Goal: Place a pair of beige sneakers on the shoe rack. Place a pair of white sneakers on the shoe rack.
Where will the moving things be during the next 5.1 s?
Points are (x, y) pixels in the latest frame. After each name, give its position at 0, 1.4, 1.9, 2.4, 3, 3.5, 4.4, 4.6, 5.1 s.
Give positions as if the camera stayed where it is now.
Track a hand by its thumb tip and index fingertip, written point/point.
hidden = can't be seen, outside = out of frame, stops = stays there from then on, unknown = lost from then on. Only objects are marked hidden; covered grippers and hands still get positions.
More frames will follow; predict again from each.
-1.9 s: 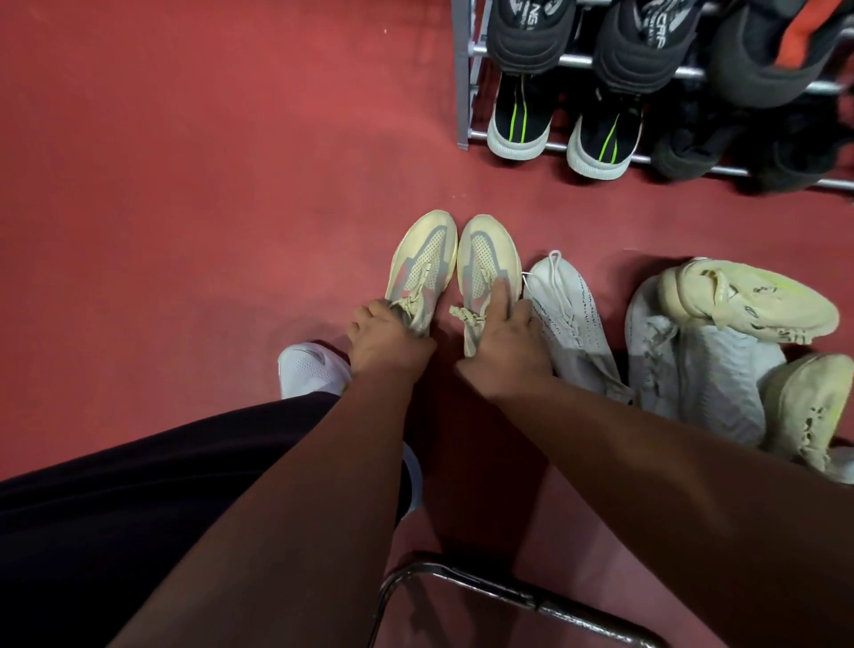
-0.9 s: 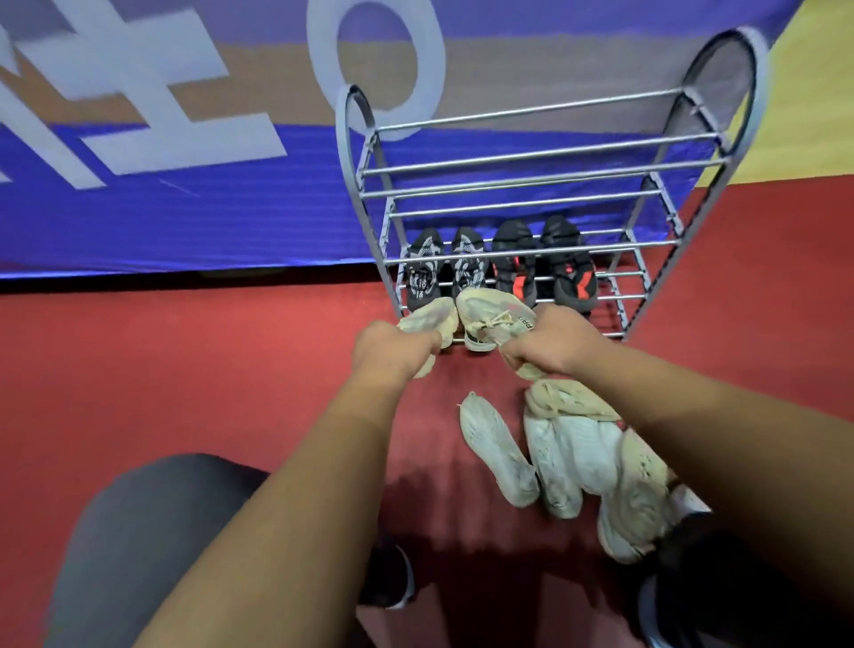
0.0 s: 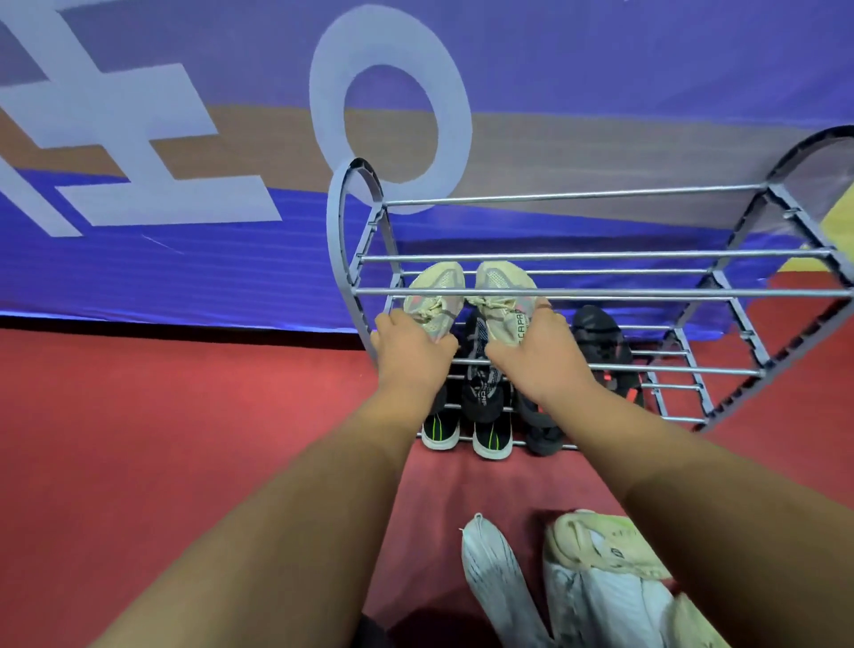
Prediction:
beige sneaker with gray trim: (432, 302) (424, 303) (403, 343) stops
beige sneaker with gray trim: (506, 302) (486, 308) (477, 360) stops
white chunky sneaker: (627, 612) (627, 612) (627, 612) (627, 612) (624, 618) (621, 602) (623, 569) (622, 567) (581, 564)
light yellow sneaker: (608, 545) (608, 545) (608, 545) (608, 545) (608, 545) (631, 548) (607, 550) stops
left hand: (447, 337)/(408, 324) (421, 363)/(401, 331) (425, 362)/(431, 380) (491, 533)/(489, 544) (534, 602)/(518, 580) (581, 570)/(560, 506) (528, 616)/(483, 563) (525, 633)/(485, 565) (477, 601)/(461, 575)
right hand: (490, 345)/(520, 321) (467, 374)/(506, 322) (522, 449)/(538, 450) (600, 567)/(617, 571) (618, 629)/(656, 616) (596, 635)/(649, 607) (599, 610)/(673, 627) (607, 628)/(671, 615) outside/(584, 635)

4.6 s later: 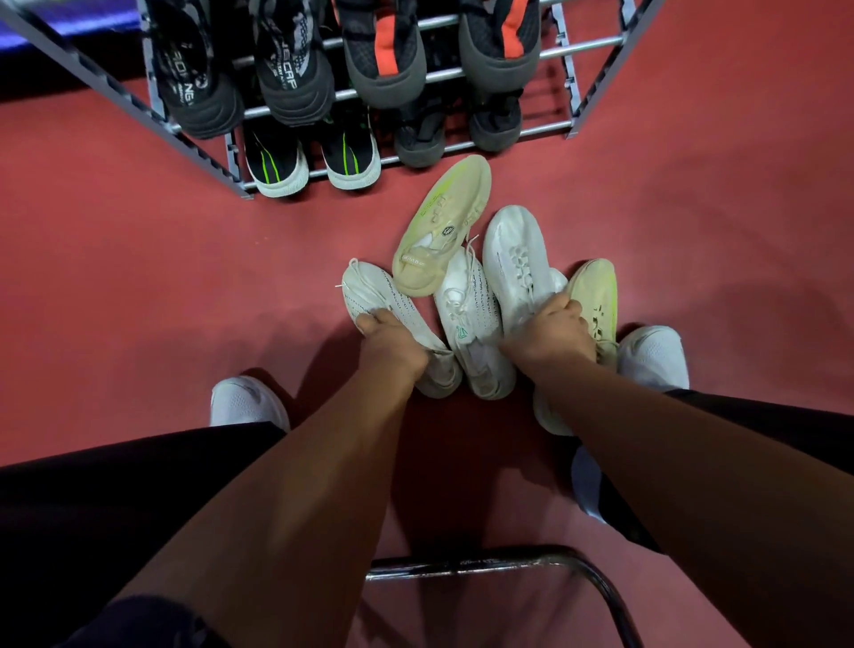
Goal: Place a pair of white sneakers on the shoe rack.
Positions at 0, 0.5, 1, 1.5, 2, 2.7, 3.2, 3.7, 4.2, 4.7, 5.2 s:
white chunky sneaker: (518, 267) (472, 275) (484, 260) (469, 276) (414, 230) (387, 247) (384, 249) (370, 262) (316, 82) outside outside
white chunky sneaker: (551, 412) (551, 412) (552, 335) (544, 327) (513, 245) (451, 236) (448, 236) (471, 237) outside outside outside
left hand: (424, 355)/(375, 309) (367, 344)/(349, 326) (499, 312)/(451, 302) (437, 307)/(428, 290) (399, 280)/(399, 266) (433, 290)/(363, 293) (429, 304)/(384, 297) (390, 322)/(349, 321) (335, 194)/(250, 208) outside outside
right hand: (500, 326)/(563, 296) (455, 370)/(478, 339) (539, 361)/(559, 332) (540, 346)/(574, 295) (487, 276)/(533, 253) (444, 319)/(486, 283) (442, 305)/(484, 277) (481, 288)/(519, 255) (683, 150)/(810, 107) outside outside

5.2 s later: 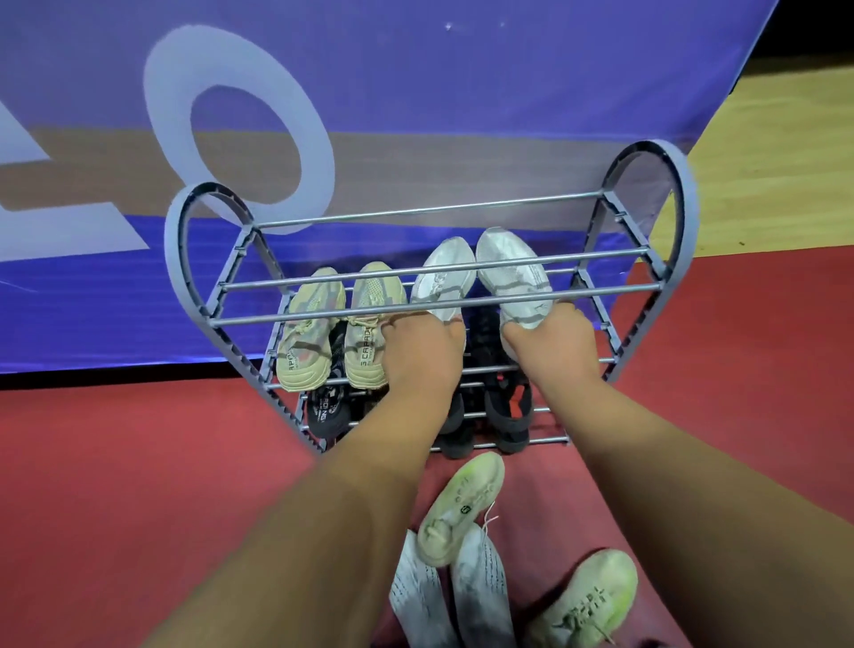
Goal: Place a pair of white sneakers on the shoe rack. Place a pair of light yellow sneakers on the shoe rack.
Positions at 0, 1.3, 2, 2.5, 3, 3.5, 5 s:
white chunky sneaker: (442, 285) (427, 368) stops
white chunky sneaker: (516, 283) (522, 312) stops
light yellow sneaker: (462, 508) (462, 508) (461, 504) (468, 495) (449, 520) (351, 574) (255, 221)
light yellow sneaker: (587, 604) (587, 604) (590, 595) (591, 598) (579, 570) (490, 581) (352, 215)
left hand: (454, 317)/(421, 334) (403, 447)/(383, 466) (439, 565)/(415, 536) (460, 552)/(430, 513) (439, 543)/(423, 539) (345, 564)/(314, 582) (295, 256)/(215, 244)
right hand: (521, 327)/(542, 329) (502, 445)/(526, 450) (537, 599)/(609, 599) (548, 597)/(559, 616) (544, 589)/(595, 604) (476, 580)/(504, 587) (350, 251)/(389, 236)

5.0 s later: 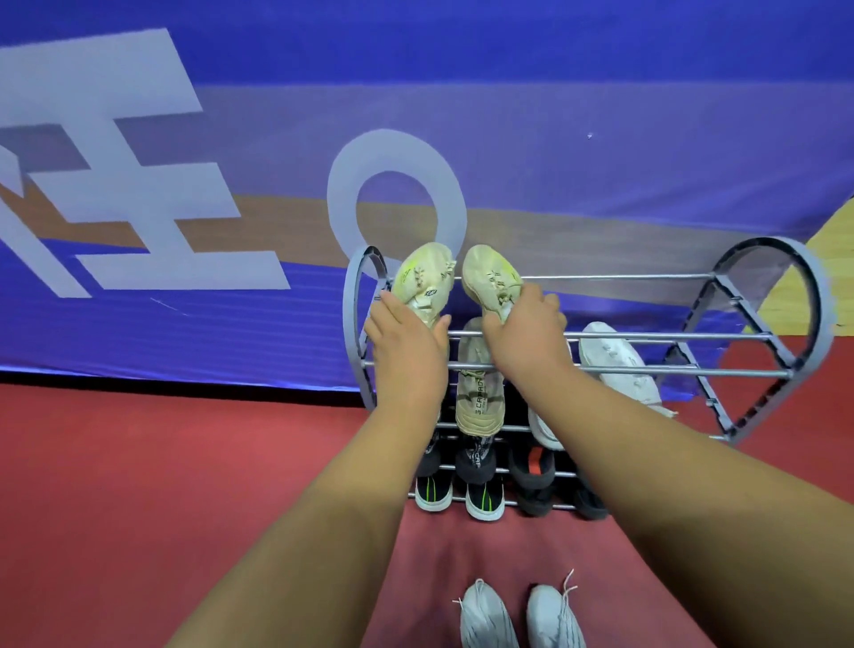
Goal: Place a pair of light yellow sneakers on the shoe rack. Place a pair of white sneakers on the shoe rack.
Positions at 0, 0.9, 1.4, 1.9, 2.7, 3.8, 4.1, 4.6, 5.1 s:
light yellow sneaker: (422, 285) (412, 301) (414, 308) stops
light yellow sneaker: (494, 283) (488, 300) (492, 313) stops
white knit sneaker: (487, 619) (487, 619) (487, 619) outside (492, 637) (574, 628) (681, 467) (622, 284) (605, 305)
white knit sneaker: (554, 619) (554, 619) (554, 619) outside outside (664, 535) (713, 391) (671, 304) (657, 309)
left hand: (446, 315)/(380, 299) (438, 341)/(385, 316) (444, 451)/(429, 443) outside outside outside/(499, 618) (623, 516)/(580, 508) (616, 342)/(540, 301) (616, 354)/(548, 323)
right hand: (491, 315)/(521, 303) (466, 350)/(503, 315) (533, 403)/(526, 391) outside outside outside/(754, 645) (777, 529)/(789, 469) (682, 356)/(723, 339) (666, 365)/(699, 344)

